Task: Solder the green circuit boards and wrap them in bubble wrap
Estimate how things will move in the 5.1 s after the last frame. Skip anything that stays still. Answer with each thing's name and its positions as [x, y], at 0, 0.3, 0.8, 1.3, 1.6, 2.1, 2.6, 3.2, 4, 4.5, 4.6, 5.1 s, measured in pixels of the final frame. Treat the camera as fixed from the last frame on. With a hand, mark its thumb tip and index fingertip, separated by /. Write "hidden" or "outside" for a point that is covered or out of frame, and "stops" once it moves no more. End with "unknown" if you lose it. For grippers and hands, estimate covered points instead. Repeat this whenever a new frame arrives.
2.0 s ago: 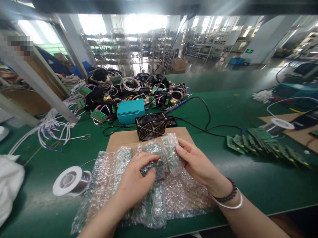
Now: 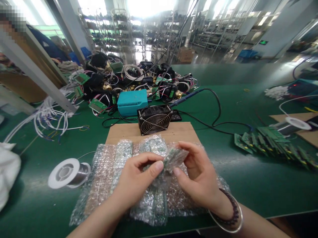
green circuit board: [173, 159] [171, 164] [170, 152] [187, 142] [177, 142] [185, 138] [189, 140] stops
green circuit board: hidden hidden hidden hidden hidden [161, 159] [155, 154] [161, 154] [165, 156] [166, 161] [167, 160] [170, 166]
piece of bubble wrap: [174, 159] [171, 165] [171, 157] [187, 161] [204, 163] stops
piece of bubble wrap: hidden hidden hidden hidden hidden [161, 159] [155, 154] [161, 153] [165, 156] [166, 160] [167, 159] [169, 164]
left hand: [163, 162]/[164, 163] [156, 160]/[157, 165] [166, 177]/[174, 175] [166, 181]/[174, 186] [173, 181]/[177, 182] [163, 165]/[167, 148] [149, 152]/[148, 149] [155, 161]/[156, 152] [154, 162]/[157, 156] [168, 169]/[166, 159] [168, 168]/[168, 163] [162, 169]/[165, 155]
right hand: [174, 169]/[178, 147] [171, 167]/[171, 161] [178, 155]/[177, 151] [185, 136]/[185, 132] [182, 135]/[177, 133] [188, 136]/[190, 134] [171, 173]/[162, 162] [168, 171]/[162, 149] [173, 159]/[167, 138] [173, 167]/[154, 150] [171, 177]/[153, 149] [162, 178]/[157, 145]

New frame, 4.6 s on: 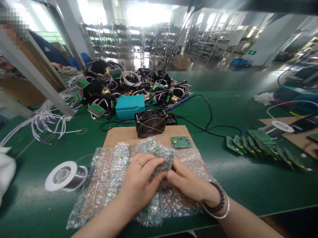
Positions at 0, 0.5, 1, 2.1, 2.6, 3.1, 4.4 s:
green circuit board: [162, 161] [165, 167] [162, 170] [163, 153] [163, 156] [175, 153] [184, 138]
piece of bubble wrap: [162, 160] [164, 165] [162, 168] [162, 152] [154, 155] [143, 152] [187, 193]
left hand: [163, 168]/[163, 164] [157, 170]/[160, 156] [152, 169]/[161, 155] [156, 159]/[155, 160] [153, 160]/[153, 158] [144, 149]/[136, 152] [174, 192]/[183, 176]
right hand: [165, 177]/[149, 151] [157, 179]/[153, 148] [154, 183]/[151, 153] [164, 162]/[165, 136] [160, 164]/[163, 140] [174, 151]/[170, 144] [185, 132]/[185, 126]

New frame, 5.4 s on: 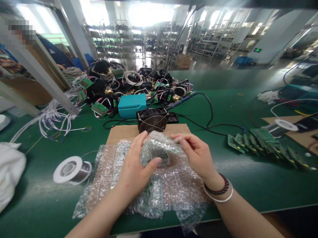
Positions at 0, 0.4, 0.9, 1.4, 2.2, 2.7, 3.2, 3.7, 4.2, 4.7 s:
green circuit board: [162, 147] [163, 149] [169, 160] [162, 168] [161, 177] [163, 157] [172, 157] [183, 141] [200, 129] [190, 141]
piece of bubble wrap: [161, 147] [163, 149] [168, 161] [162, 170] [159, 179] [160, 154] [156, 149] [144, 140] [137, 133] [141, 142]
left hand: [156, 157]/[148, 134] [156, 156]/[154, 146] [162, 162]/[163, 162] [159, 166]/[166, 156] [147, 161]/[157, 166] [151, 151]/[148, 142] [149, 147]/[149, 150] [129, 138]/[131, 142] [119, 134]/[121, 139] [137, 139]/[134, 142]
right hand: [179, 140]/[174, 142] [174, 160]/[170, 133] [172, 166]/[159, 140] [158, 170]/[153, 149] [156, 183]/[149, 153] [165, 157]/[162, 137] [164, 153]/[160, 145] [187, 138]/[184, 132] [198, 126]/[198, 119] [184, 131]/[180, 125]

